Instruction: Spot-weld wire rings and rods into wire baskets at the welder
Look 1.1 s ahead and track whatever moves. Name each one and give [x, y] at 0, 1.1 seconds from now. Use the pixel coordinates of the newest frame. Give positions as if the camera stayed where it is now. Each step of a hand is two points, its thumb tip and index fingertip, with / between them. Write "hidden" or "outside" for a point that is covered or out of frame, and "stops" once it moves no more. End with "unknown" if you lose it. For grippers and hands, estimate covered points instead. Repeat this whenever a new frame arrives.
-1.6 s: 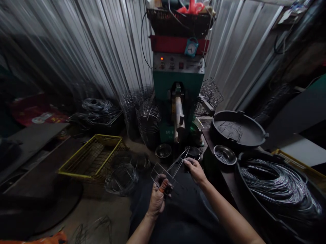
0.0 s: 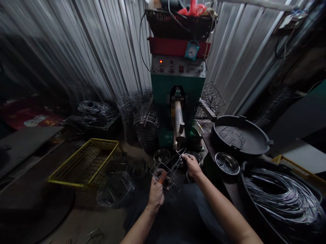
right hand: [181, 155]/[182, 158] [183, 151]/[182, 149]

